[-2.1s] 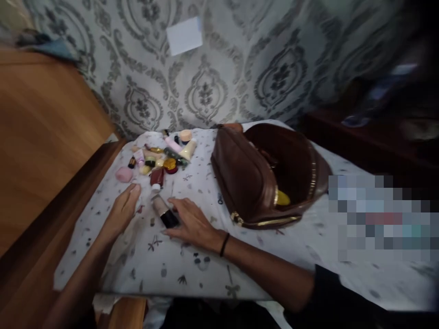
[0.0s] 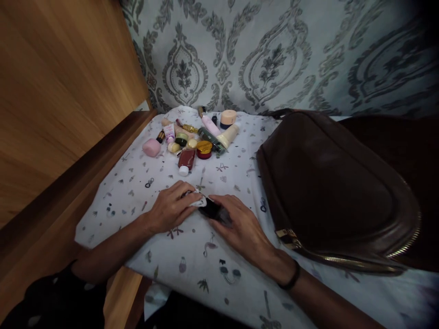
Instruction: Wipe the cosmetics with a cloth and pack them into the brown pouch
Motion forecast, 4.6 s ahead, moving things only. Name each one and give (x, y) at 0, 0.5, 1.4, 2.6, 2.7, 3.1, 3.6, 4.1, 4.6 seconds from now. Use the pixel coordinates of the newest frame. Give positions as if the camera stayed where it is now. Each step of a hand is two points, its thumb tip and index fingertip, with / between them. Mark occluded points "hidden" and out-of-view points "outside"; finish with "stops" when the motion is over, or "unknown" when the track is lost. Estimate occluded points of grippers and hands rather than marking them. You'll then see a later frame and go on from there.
white wiping cloth: (199, 200) (184, 184) (187, 188) (190, 187) (195, 190) (229, 223) (188, 182) (182, 189) (194, 195)
left hand: (196, 203)/(203, 197) (187, 186)/(191, 180) (189, 187)/(194, 184) (192, 187)/(197, 182) (196, 190)/(202, 184) (224, 225)/(242, 219) (189, 185)/(193, 180) (188, 181)/(188, 185) (200, 196)/(204, 188)
right hand: (213, 217)/(207, 200) (216, 208)/(208, 199) (214, 214)/(209, 200) (218, 210)/(214, 198) (219, 211)/(213, 199) (224, 210)/(211, 203) (218, 212)/(212, 193) (215, 214)/(211, 192) (215, 213)/(218, 194)

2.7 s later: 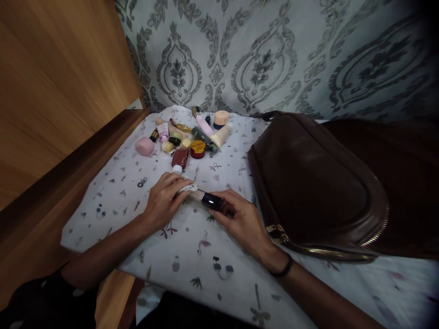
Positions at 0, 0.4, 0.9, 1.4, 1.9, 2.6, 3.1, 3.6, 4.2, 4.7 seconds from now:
white wiping cloth: (189, 188) (222, 220) (182, 180) (176, 187) (188, 193) (191, 198) (195, 195) (204, 211) (177, 204) (194, 214)
foundation bottle with black cap: (204, 197) (196, 196) (202, 196) (202, 197) (208, 203) (209, 203) (209, 202) (214, 202) (206, 203) (219, 214)
left hand: (190, 188)/(196, 183) (217, 222)/(235, 215) (183, 183)/(187, 178) (182, 179)/(182, 184) (194, 194)/(198, 187) (185, 201)/(196, 199) (185, 197)/(199, 193) (193, 211)/(210, 215) (166, 209)/(181, 212) (184, 213)/(200, 218)
right hand: (212, 209)/(207, 197) (217, 207)/(204, 201) (211, 210)/(206, 192) (209, 211)/(205, 190) (209, 211)/(212, 192) (210, 211)/(212, 196) (209, 213)/(212, 190) (213, 212)/(211, 185) (211, 215)/(209, 184) (215, 211)/(223, 205)

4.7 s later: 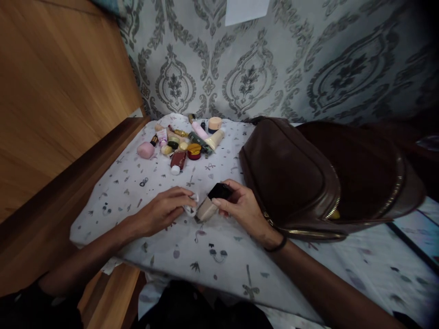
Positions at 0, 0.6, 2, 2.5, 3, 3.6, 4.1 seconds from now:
white wiping cloth: (191, 205) (201, 200) (201, 197) (184, 211) (184, 191) (185, 211) (222, 193)
foundation bottle with black cap: (213, 202) (210, 193) (213, 193) (213, 196) (216, 190) (222, 193) (227, 210)
left hand: (182, 204)/(197, 207) (191, 198)/(203, 202) (188, 199)/(205, 199) (179, 212)/(192, 214) (195, 195)/(196, 185) (197, 197)/(187, 198) (215, 203)/(231, 189)
right hand: (208, 198)/(216, 195) (210, 201)/(212, 192) (214, 194)/(208, 196) (207, 198)/(211, 192) (214, 193)/(218, 186) (209, 196)/(214, 186) (208, 208)/(210, 198)

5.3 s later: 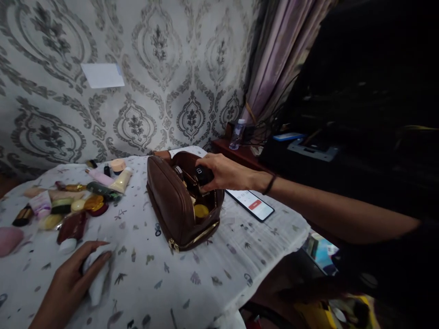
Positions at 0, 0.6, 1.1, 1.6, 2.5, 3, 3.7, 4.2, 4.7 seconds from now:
white wiping cloth: (98, 271) (97, 273) (96, 273) (97, 274) (98, 273) (96, 274) (85, 265) (40, 234) (63, 194)
left hand: (108, 256)/(107, 247) (109, 258)/(106, 247) (107, 257)/(105, 248) (108, 258)/(105, 249) (107, 257)/(106, 247) (109, 257)/(109, 247) (93, 247)/(95, 241) (40, 215)/(41, 213) (71, 191)/(69, 185)
right hand: (201, 189)/(197, 176) (203, 190)/(189, 178) (201, 182)/(199, 184) (197, 181)/(191, 186) (197, 176)/(194, 176) (192, 173)/(196, 178) (105, 262)/(97, 266) (100, 259)/(93, 264) (102, 259)/(94, 265)

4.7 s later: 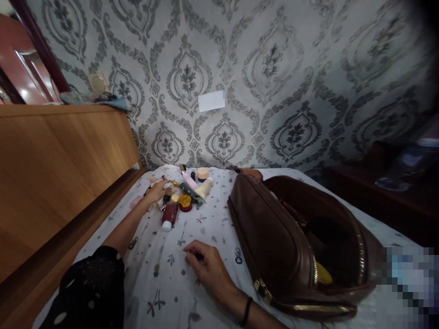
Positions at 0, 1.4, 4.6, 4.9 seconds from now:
white wiping cloth: (167, 186) hidden (199, 244) (174, 219)
dark red tube with white cap: (169, 215) (169, 215) (169, 215) (173, 223)
left hand: (172, 186)/(171, 181) (185, 182)/(184, 177) (196, 225)/(207, 222) (179, 210)/(175, 201)

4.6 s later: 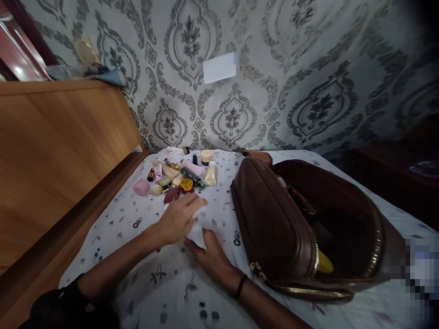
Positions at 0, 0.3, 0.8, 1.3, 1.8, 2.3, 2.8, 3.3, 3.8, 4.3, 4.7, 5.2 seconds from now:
white wiping cloth: (197, 228) (175, 202) (161, 223) (192, 225) (158, 217) (155, 226) (186, 227) (168, 215) (187, 228) (170, 215) (183, 225) (169, 214)
dark red tube with white cap: (172, 195) (174, 206) (178, 226) (195, 233) (175, 225) (174, 225) (183, 232) (176, 227) (173, 221) (175, 225) (179, 231) (175, 227)
left hand: (194, 210)/(206, 208) (179, 194)/(176, 185) (174, 205)/(168, 207) (194, 229)/(196, 215) (161, 204)/(160, 206) (153, 245)/(161, 212) (175, 226)/(187, 221) (166, 212)/(174, 210) (181, 236)/(189, 233) (163, 218)/(172, 217) (174, 231)/(186, 226) (162, 215)/(173, 210)
right hand: (182, 234)/(182, 233) (186, 239)/(179, 240) (189, 232)/(187, 221) (192, 233)/(188, 228) (189, 234)/(188, 231) (189, 233)/(188, 230) (191, 234)/(189, 231) (190, 235)/(188, 229) (192, 236)/(187, 220) (188, 231)/(189, 215) (191, 226)/(188, 222) (186, 231)/(188, 222)

